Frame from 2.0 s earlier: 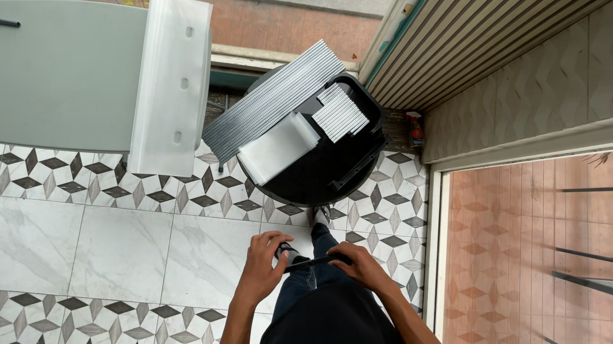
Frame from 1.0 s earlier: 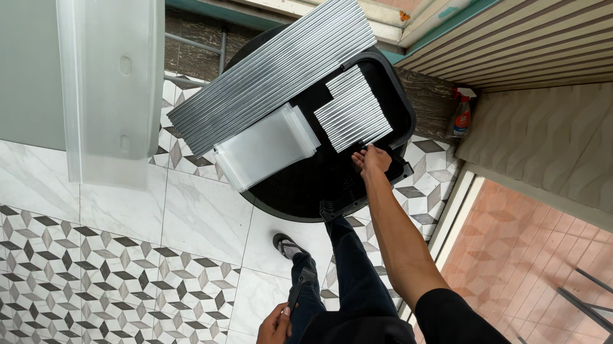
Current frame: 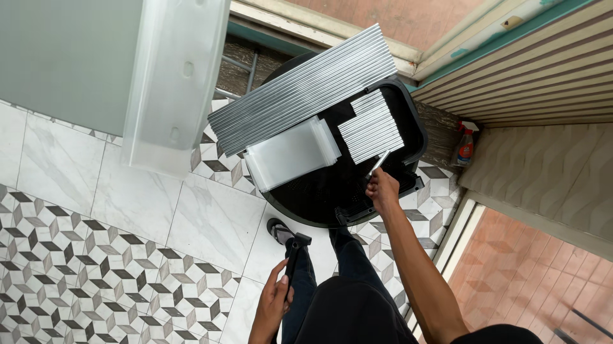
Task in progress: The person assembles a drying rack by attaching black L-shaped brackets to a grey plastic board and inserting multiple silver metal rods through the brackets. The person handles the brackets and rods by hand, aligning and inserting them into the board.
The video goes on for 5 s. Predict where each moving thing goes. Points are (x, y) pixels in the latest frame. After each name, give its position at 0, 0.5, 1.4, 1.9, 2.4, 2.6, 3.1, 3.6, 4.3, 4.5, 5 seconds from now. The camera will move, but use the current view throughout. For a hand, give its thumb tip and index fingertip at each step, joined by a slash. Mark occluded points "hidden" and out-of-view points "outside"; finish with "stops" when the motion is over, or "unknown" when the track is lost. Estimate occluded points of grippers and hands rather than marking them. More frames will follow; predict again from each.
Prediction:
black plastic bracket: (290, 268) outside outside outside outside outside outside outside outside outside outside
short silver rod with black cap: (378, 164) (237, 331) outside outside outside outside outside (35, 334) (28, 290) (19, 284) outside
left hand: (287, 275)/(289, 261) (217, 327)/(229, 289) outside outside outside outside outside outside outside outside outside
right hand: (374, 168)/(374, 175) (279, 317)/(268, 294) outside outside outside outside (105, 329)/(107, 313) (75, 311)/(83, 295) (69, 276)/(83, 271) (56, 267)/(70, 262) outside

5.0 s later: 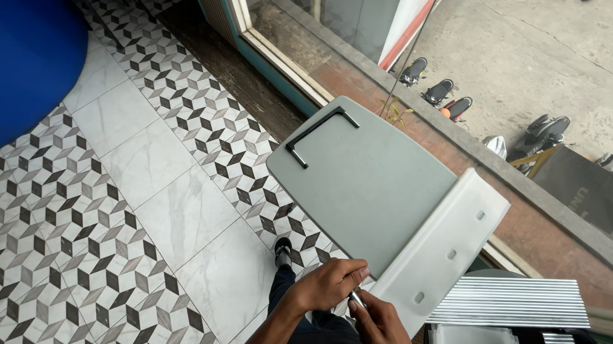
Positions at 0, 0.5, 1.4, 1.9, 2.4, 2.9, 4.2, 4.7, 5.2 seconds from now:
black plastic bracket: (318, 269) (331, 210) (407, 189) (414, 197) (404, 195) stops
short silver rod with black cap: (357, 299) (372, 259) (369, 226) (368, 215) (362, 215) stops
left hand: (369, 270)/(350, 284) (385, 211)/(383, 208) (379, 230)/(391, 215) (382, 232)/(396, 218) (374, 255)/(389, 245) outside outside outside outside
right hand: (353, 303)/(344, 299) (376, 265)/(362, 273) (356, 234)/(351, 230) (327, 299)/(323, 294) (345, 339)/(342, 331) outside outside outside outside

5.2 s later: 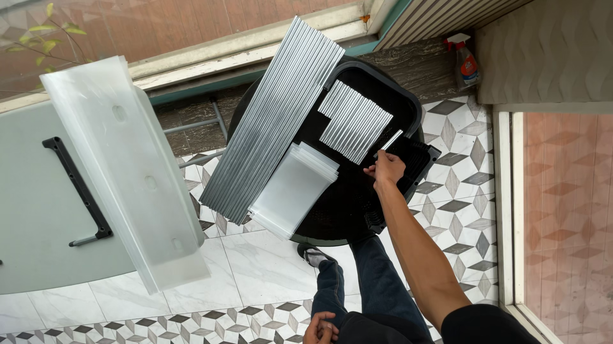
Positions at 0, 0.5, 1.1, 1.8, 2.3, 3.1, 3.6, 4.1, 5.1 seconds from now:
black plastic bracket: (80, 186) (80, 186) (80, 186) (109, 209) (42, 286) outside outside outside outside
short silver rod with black cap: (83, 241) (83, 241) (83, 241) (113, 254) (77, 312) outside outside outside outside
short silver rod with black cap: (389, 143) (248, 339) outside outside outside outside outside outside outside
left hand: (332, 318)/(334, 310) (252, 341)/(262, 319) outside outside outside outside outside outside outside
right hand: (378, 151)/(378, 154) outside outside (136, 229)/(150, 212) (98, 290)/(100, 271) outside outside outside outside

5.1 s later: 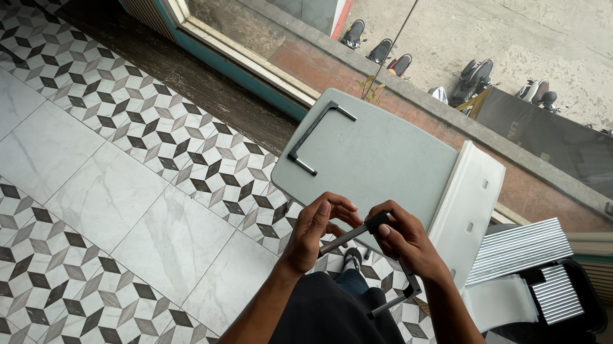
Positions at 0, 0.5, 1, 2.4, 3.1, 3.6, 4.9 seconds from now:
black plastic bracket: (398, 255) (403, 255) (430, 219) (420, 182) stops
short silver rod with black cap: (387, 306) (385, 304) (372, 249) (384, 206) stops
short silver rod with black cap: (343, 239) (347, 236) (433, 158) (421, 143) stops
left hand: (325, 201)/(353, 209) (321, 191)/(359, 216) (359, 235)/(364, 235) (324, 230)/(329, 229) (287, 269)/(294, 267) (356, 268)/(360, 266) (406, 270)/(399, 272)
right hand: (382, 226)/(372, 223) (382, 224)/(380, 234) (463, 170)/(446, 176) (399, 241)/(421, 226) (414, 252)/(437, 244) (421, 273)/(434, 270) (470, 296)/(463, 290)

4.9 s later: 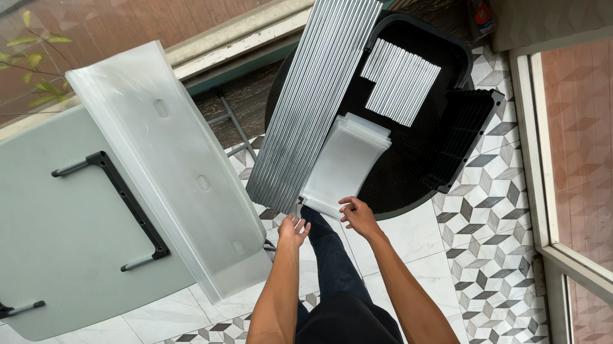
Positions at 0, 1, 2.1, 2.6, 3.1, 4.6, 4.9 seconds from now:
black plastic bracket: (134, 204) (134, 204) (134, 204) (134, 204) (134, 204) (75, 258) (34, 282)
short silver rod with black cap: (138, 263) (138, 263) (138, 263) (138, 263) (138, 263) (131, 324) (102, 343)
short silver rod with black cap: (70, 169) (70, 169) (70, 169) (70, 169) (70, 169) (20, 214) outside
long silver metal rod: (337, 107) (337, 109) (313, 286) outside outside outside outside
left hand: (291, 215)/(292, 215) (291, 217)/(298, 221) outside outside outside outside outside
right hand: (346, 209)/(340, 203) (352, 208)/(359, 202) (314, 311)/(297, 294) outside outside (126, 288)/(129, 265) (88, 308)/(100, 288)

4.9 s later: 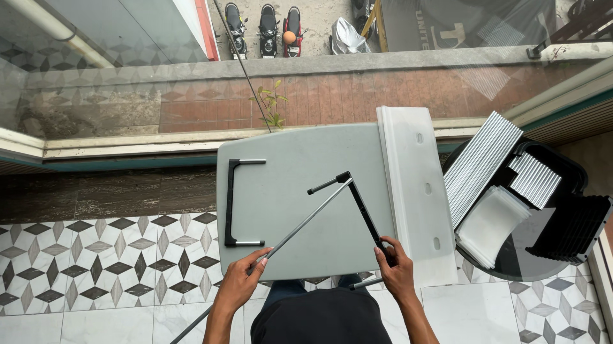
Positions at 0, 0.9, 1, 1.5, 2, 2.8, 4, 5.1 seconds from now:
black plastic bracket: (367, 218) (376, 219) (379, 221) (365, 244) (400, 296) (461, 291) (487, 285) (511, 208)
short silver rod with black cap: (367, 283) (380, 274) (385, 272) hidden hidden hidden (467, 301) hidden
short silver rod with black cap: (323, 185) (337, 178) (340, 177) (321, 209) (357, 220) (404, 205) (438, 195) hidden
long silver metal rod: (266, 256) (257, 253) (255, 254) (248, 265) (237, 299) (263, 320) (276, 301) (381, 249)
left hand: (267, 258)/(270, 250) (255, 256)/(260, 250) (255, 257)/(261, 250) (265, 256)/(275, 245) (345, 259)/(353, 247) (399, 254)/(401, 256) (442, 247)/(435, 251) (351, 245)/(345, 251)
right hand: (375, 249)/(379, 240) (381, 256)/(388, 235) (386, 259)/(392, 236) (385, 280)/(381, 252) (373, 238)/(353, 221) (426, 232)/(403, 235) (476, 225)/(444, 230) (390, 257)/(374, 246)

